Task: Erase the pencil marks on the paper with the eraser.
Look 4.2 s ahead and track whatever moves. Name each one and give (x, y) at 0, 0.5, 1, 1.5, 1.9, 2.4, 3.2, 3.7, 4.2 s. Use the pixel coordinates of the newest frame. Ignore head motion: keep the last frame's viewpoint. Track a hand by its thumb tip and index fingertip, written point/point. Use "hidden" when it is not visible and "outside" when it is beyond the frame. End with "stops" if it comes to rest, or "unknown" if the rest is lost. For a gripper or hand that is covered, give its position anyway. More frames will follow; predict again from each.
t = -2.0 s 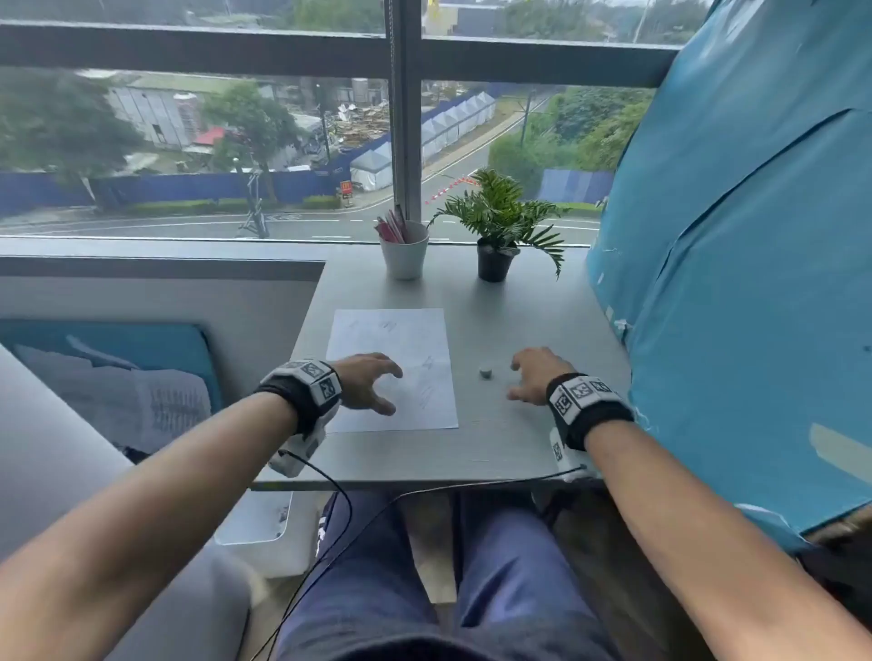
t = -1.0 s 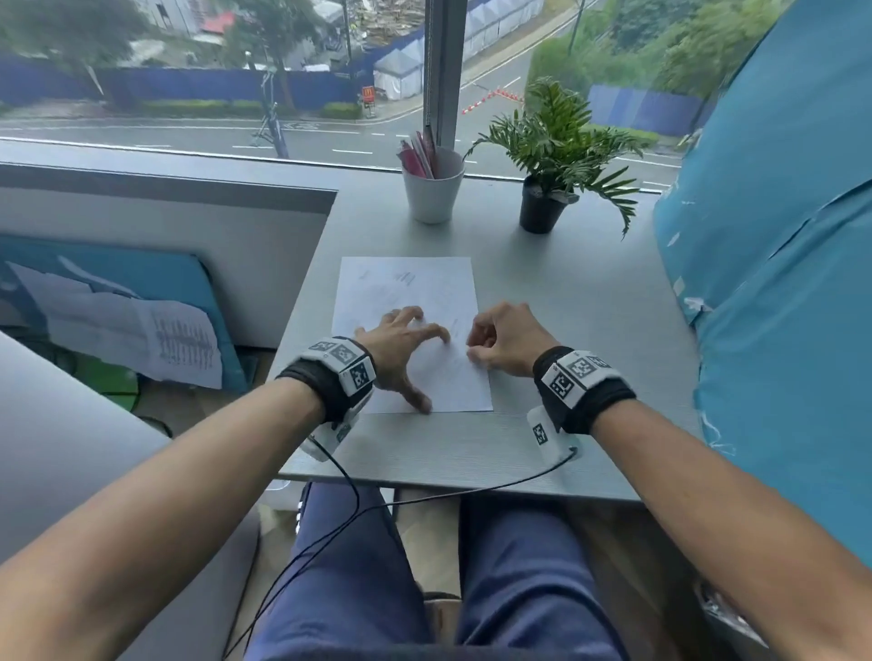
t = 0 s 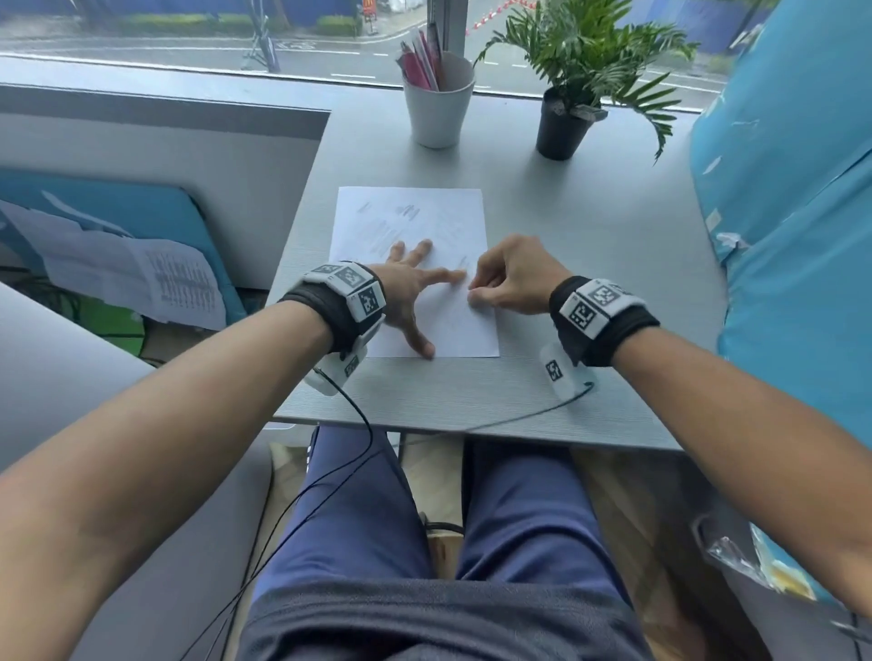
white paper sheet with pencil marks: (413, 268) (415, 269) (416, 270) (420, 274) (490, 288) stops
left hand: (431, 359)/(460, 271) (429, 361)/(459, 273) (430, 362)/(460, 273) (412, 366)/(460, 286) (413, 336)/(419, 274) (418, 374)/(435, 262) (417, 374)/(435, 263) (417, 375)/(445, 271) (416, 377)/(441, 268)
right hand: (472, 300)/(474, 299) (473, 298)/(474, 297) (467, 310)/(467, 309) (467, 314)/(464, 316) (476, 331)/(475, 332) (437, 297)/(437, 297) (439, 283)/(441, 285) (440, 307)/(440, 308) (435, 330)/(433, 331)

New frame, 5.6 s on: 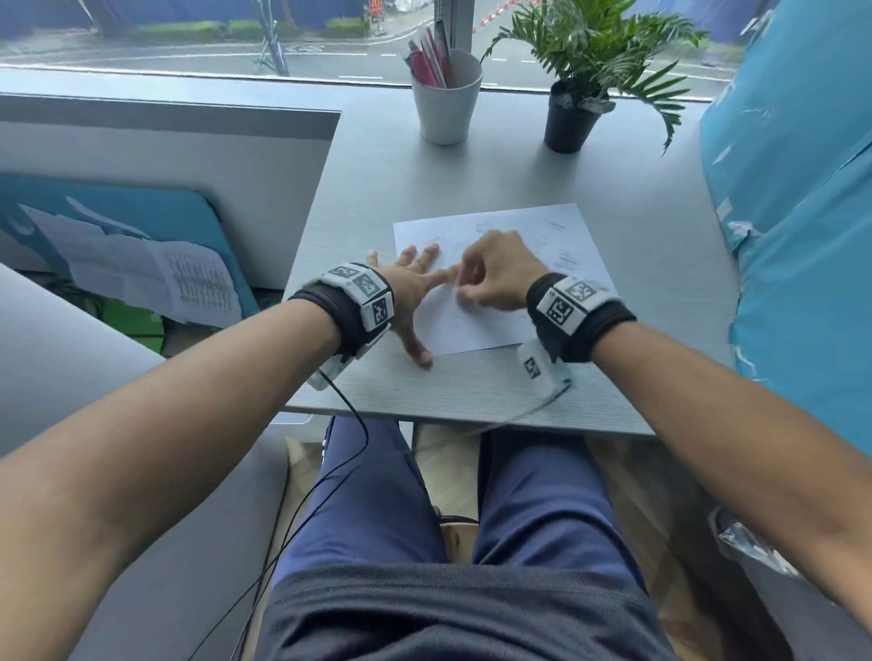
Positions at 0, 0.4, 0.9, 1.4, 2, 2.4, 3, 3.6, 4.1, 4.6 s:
left hand: (426, 370)/(456, 266) (429, 369)/(456, 261) (426, 370)/(461, 268) (424, 369)/(466, 268) (426, 370)/(466, 270) (422, 368)/(465, 269) (424, 368)/(467, 267) (425, 367)/(470, 263) (452, 350)/(474, 262) (449, 353)/(485, 271)
right hand: (463, 297)/(461, 295) (457, 310)/(451, 314) (458, 310)/(453, 309) (466, 300)/(463, 300) (459, 313)/(454, 312) (467, 300)/(465, 300) (468, 308)/(464, 309) (482, 292)/(479, 293) stops

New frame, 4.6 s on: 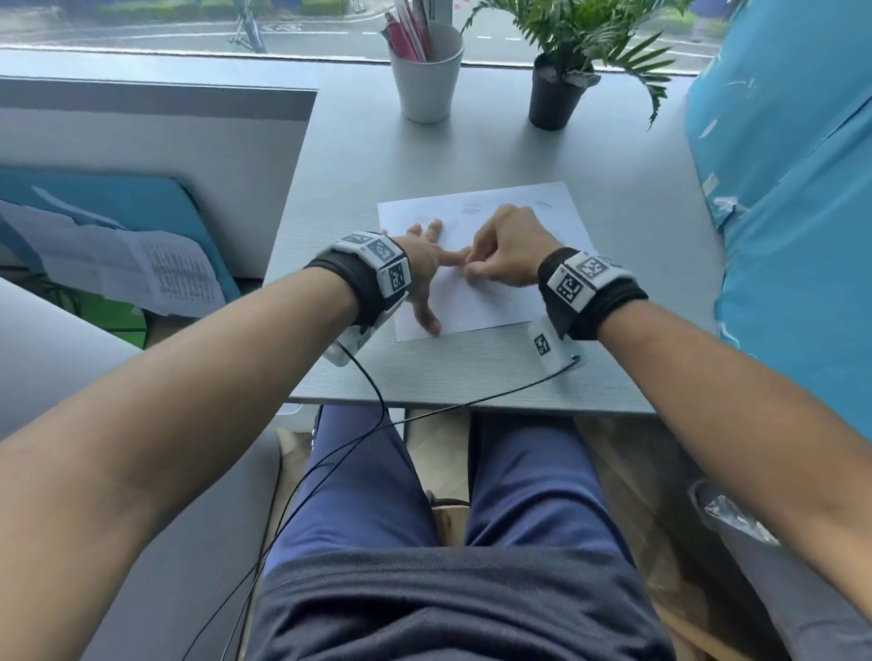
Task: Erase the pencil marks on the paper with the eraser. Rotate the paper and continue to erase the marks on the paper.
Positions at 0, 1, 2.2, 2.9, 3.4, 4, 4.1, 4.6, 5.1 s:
left hand: (435, 338)/(470, 253) (432, 337)/(471, 248) (489, 359)/(512, 290) (477, 333)/(495, 252) (474, 337)/(495, 250) stops
right hand: (472, 271)/(468, 272) (474, 290)/(469, 292) (518, 267)/(526, 264) (527, 262)/(520, 262) (485, 294)/(484, 293) (500, 277)/(499, 275) (487, 297)/(486, 296) (492, 295)/(489, 294) (495, 300)/(493, 298)

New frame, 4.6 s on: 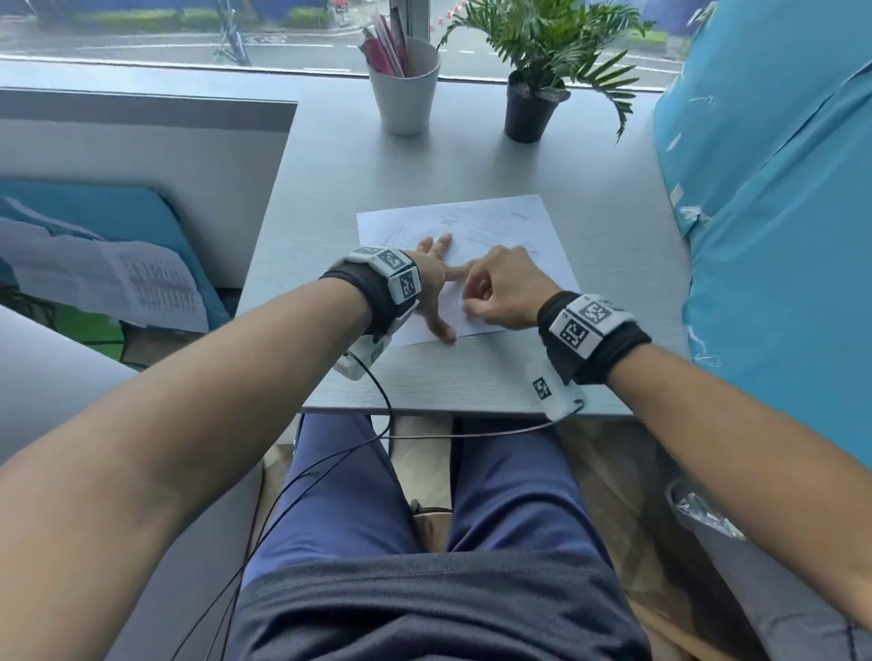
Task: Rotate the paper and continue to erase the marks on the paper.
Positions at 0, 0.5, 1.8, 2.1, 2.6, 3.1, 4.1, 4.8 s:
white paper sheet with pencil marks: (462, 267) (462, 267) (462, 268) (462, 269) (463, 270) (463, 268) (431, 269) (433, 273)
left hand: (451, 344)/(474, 261) (450, 344)/(477, 259) (449, 346)/(480, 269) (449, 346)/(479, 268) (450, 346)/(481, 266) (452, 345)/(481, 259) (479, 378)/(491, 315) (395, 292)/(375, 231)
right hand: (469, 302)/(467, 302) (472, 308)/(470, 305) (472, 303)/(470, 301) (471, 310)/(467, 310) (480, 309)/(475, 312) (485, 305)/(482, 308) (493, 280)/(491, 279) (480, 303)/(477, 303)

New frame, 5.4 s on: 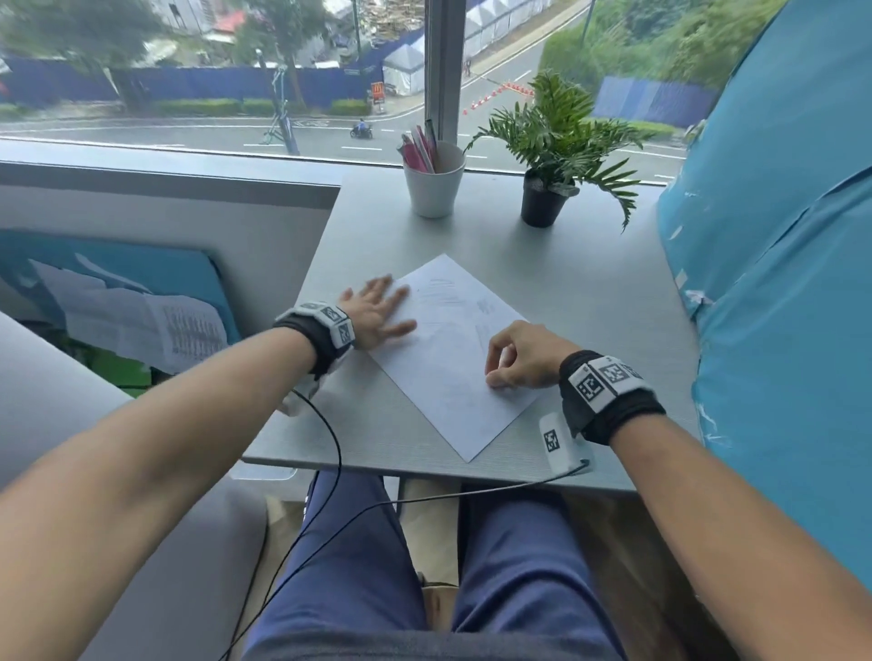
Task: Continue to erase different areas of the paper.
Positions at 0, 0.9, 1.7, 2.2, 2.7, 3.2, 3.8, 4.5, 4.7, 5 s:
left hand: (414, 329)/(406, 289) (448, 381)/(428, 321) (448, 432)/(437, 330) (447, 436)/(439, 328) (447, 436)/(436, 326) (447, 436)/(435, 326) (448, 436)/(445, 331) stops
right hand: (492, 382)/(494, 377) (495, 381)/(495, 377) (436, 391)/(436, 392) (436, 400)/(438, 407) (435, 372)/(437, 377) (435, 406)/(434, 406) (453, 351)/(455, 351) (458, 357)/(458, 355) (446, 395)/(446, 393) (443, 418)/(446, 415)

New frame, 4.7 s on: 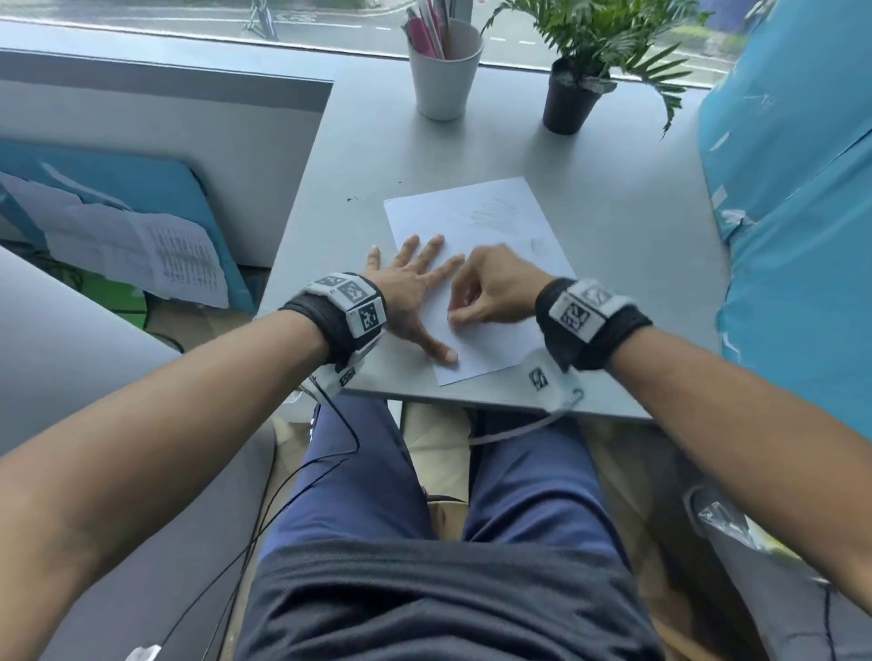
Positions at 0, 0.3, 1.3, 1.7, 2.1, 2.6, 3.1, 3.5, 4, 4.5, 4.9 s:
small gray eraser: hidden hidden hidden hidden hidden (462, 341) (465, 305) hidden hidden hidden hidden
right hand: (457, 319)/(457, 317) (454, 342)/(457, 339) (468, 291)/(469, 291) (472, 293)/(473, 293) (468, 296)/(468, 298) (470, 346)/(473, 345) (471, 310)/(476, 309) (475, 315)/(476, 313) (480, 283)/(477, 283) (482, 284)/(479, 287) (526, 288)/(520, 289)

